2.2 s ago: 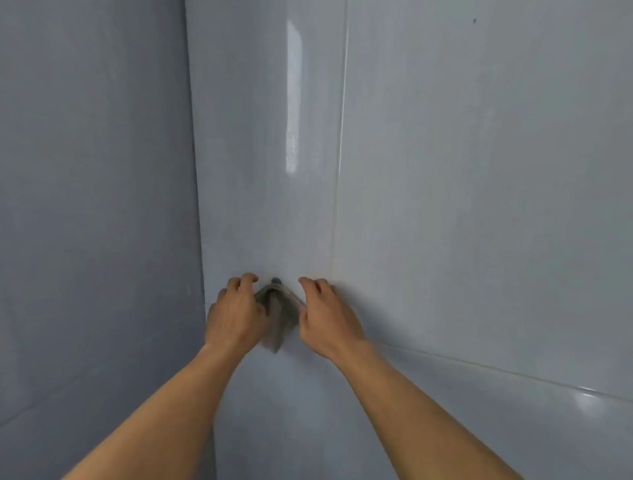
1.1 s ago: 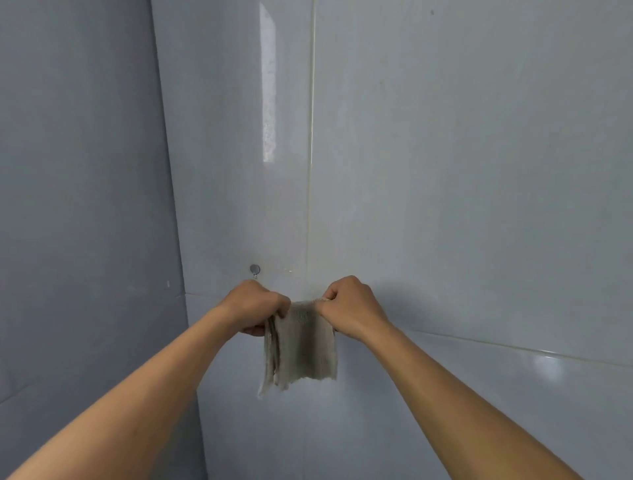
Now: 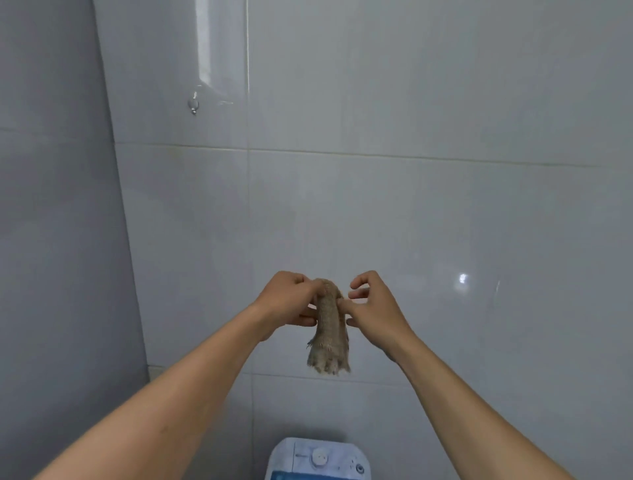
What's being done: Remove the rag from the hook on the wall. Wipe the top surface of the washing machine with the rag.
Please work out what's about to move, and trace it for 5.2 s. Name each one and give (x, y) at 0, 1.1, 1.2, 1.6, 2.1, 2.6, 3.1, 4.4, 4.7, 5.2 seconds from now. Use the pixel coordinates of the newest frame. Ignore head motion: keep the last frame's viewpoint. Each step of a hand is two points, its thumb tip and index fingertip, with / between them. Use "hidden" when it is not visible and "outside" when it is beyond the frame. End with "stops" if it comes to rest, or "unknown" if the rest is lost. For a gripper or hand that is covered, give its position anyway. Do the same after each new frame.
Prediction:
gray-brown frayed rag: (329, 329) (339, 477) (339, 469) outside (309, 476) (295, 448) (289, 448) (296, 442) (290, 456) (280, 450)
left hand: (323, 289)/(323, 299) outside/(288, 475) outside/(290, 475) outside/(284, 475) outside outside/(276, 479) outside/(275, 477) outside outside outside
right hand: (338, 302)/(346, 290) outside/(342, 476) outside/(337, 462) outside/(328, 473) outside/(302, 470) (284, 469)/(294, 435) (287, 477)/(281, 440) (292, 457)/(293, 429) (295, 479)/(287, 447) (274, 478)/(265, 450)

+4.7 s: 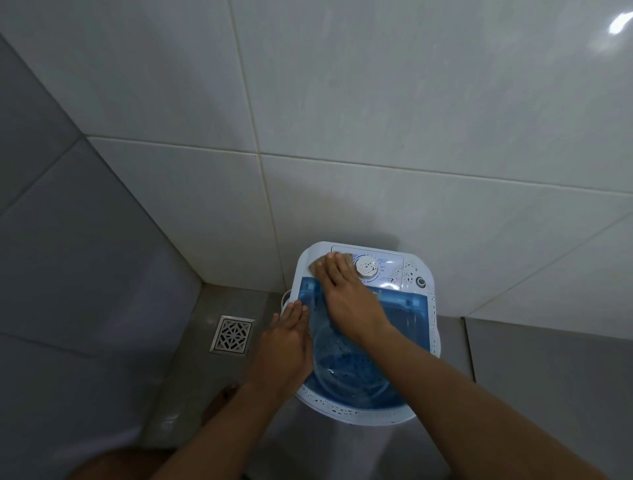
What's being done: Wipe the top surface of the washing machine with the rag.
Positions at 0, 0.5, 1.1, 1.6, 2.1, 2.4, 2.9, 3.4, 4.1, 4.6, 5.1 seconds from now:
gray-brown frayed rag: (326, 263) (311, 255) (332, 256) (316, 264) (329, 284) (337, 288) (359, 293) (386, 276) (345, 250) (368, 259) (364, 260)
left hand: (306, 328)/(305, 308) (304, 332)/(304, 307) (306, 329)/(305, 308) (303, 330)/(305, 305) (306, 323)/(307, 314) (320, 311)/(323, 286) (330, 311)/(322, 286) stops
right hand: (332, 288)/(321, 252) (304, 284)/(291, 253) (329, 277)/(328, 240) (310, 293)/(297, 260) (346, 303)/(329, 273) (350, 307)/(333, 272) (373, 322)/(359, 280) (400, 311)/(388, 266) (361, 265)/(343, 252) (378, 296)/(354, 260) (375, 295)/(359, 249)

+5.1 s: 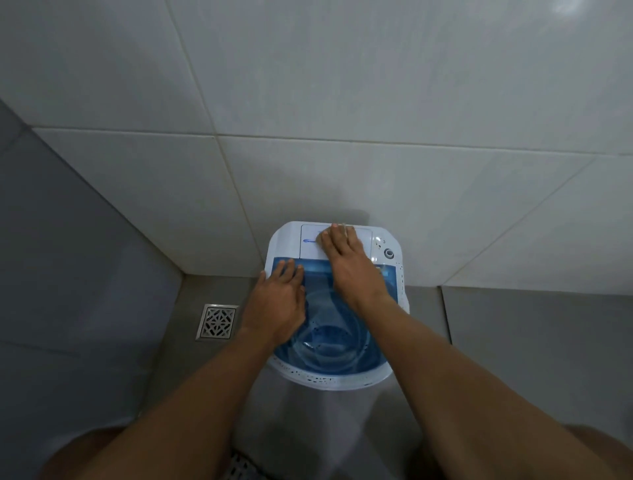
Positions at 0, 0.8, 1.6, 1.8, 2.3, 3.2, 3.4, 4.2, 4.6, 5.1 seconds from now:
gray-brown frayed rag: (332, 236) (329, 256) (354, 249) (357, 243) (367, 243) (389, 247) (393, 256) (363, 241) (368, 259) (385, 261)
right hand: (345, 268)/(327, 225) (337, 287)/(313, 256) (370, 280)/(353, 248) (375, 272)/(355, 249) (361, 276)/(360, 229) (389, 280)/(388, 251) (387, 289)/(394, 257) (366, 275)/(365, 229) (369, 296)/(368, 251) (392, 291)/(385, 264)

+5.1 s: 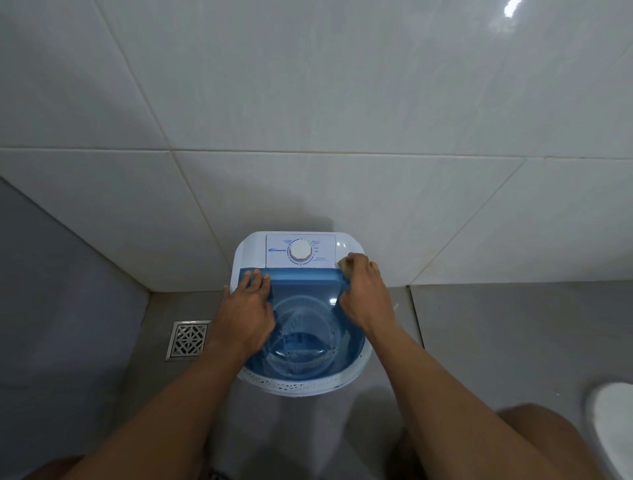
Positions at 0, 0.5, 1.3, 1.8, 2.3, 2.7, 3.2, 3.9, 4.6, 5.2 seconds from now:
gray-brown frayed rag: (347, 265) (341, 283) (332, 278) (349, 295) (317, 289) (283, 306) (289, 311) (343, 298) (335, 330) (292, 332)
right hand: (356, 294)/(347, 269) (330, 307)/(328, 270) (340, 310)/(337, 268) (351, 330)/(353, 285) (312, 319)/(314, 276) (282, 341)/(270, 304) (291, 342)/(281, 304) (346, 331)/(344, 285) (332, 361)/(336, 323) (309, 368)/(285, 329)

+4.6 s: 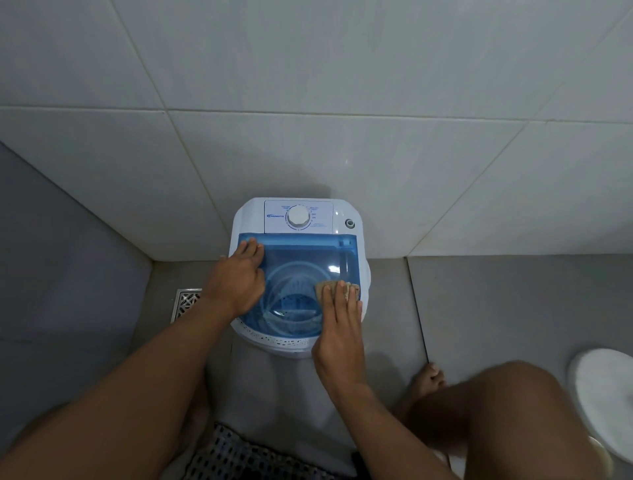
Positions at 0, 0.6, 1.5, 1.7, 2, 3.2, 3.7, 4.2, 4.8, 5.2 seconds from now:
gray-brown frayed rag: (331, 291) (290, 293) (313, 294) (326, 287) (306, 284) (309, 304) (332, 290) (278, 315) (309, 322) (339, 281)
right hand: (329, 319)/(333, 285) (307, 326)/(284, 290) (317, 318)/(307, 300) (329, 318)/(322, 286) (314, 320)/(299, 282) (332, 330)/(309, 295) (335, 320)/(328, 283) (280, 351)/(257, 323) (336, 351)/(306, 316) (349, 307)/(339, 270)

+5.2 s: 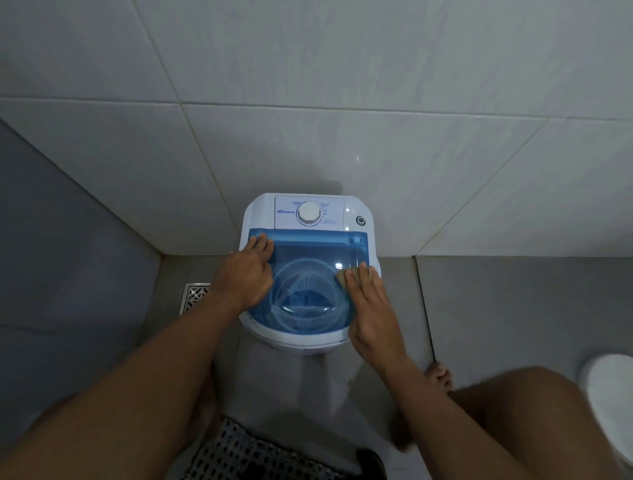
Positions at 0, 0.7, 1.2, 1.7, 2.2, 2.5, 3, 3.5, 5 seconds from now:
gray-brown frayed rag: (348, 278) (313, 296) (282, 282) (253, 298) (290, 321) (312, 317) (347, 276) (330, 251) (326, 255)
left hand: (264, 262)/(269, 236) (269, 255)/(270, 236) (268, 240)/(265, 233) (271, 237)/(268, 233) (274, 244)/(267, 233) (273, 244)/(268, 231) (269, 246)/(267, 233) (264, 228)/(268, 241) (280, 271)/(270, 244)
right hand: (357, 305)/(348, 267) (326, 329)/(308, 292) (279, 313)/(265, 280) (255, 332)/(236, 316) (302, 347)/(275, 334) (333, 351)/(303, 315) (352, 299)/(348, 264) (330, 279)/(323, 241) (335, 287)/(331, 245)

